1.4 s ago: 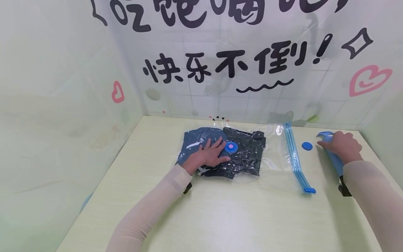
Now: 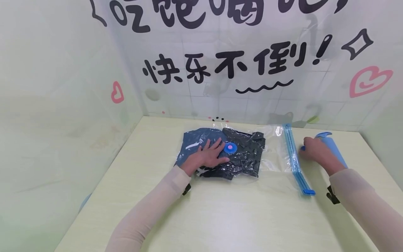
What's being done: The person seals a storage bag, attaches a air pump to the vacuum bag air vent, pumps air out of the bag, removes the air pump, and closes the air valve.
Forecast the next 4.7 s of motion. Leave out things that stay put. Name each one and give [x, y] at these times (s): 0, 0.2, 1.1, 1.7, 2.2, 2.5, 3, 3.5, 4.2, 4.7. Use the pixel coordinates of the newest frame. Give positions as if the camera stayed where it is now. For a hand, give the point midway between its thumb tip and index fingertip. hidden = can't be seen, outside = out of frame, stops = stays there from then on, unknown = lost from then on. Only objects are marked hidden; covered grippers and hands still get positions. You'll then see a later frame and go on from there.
round blue valve cap: [303, 148] [294, 147] [240, 143] [230, 148] stops

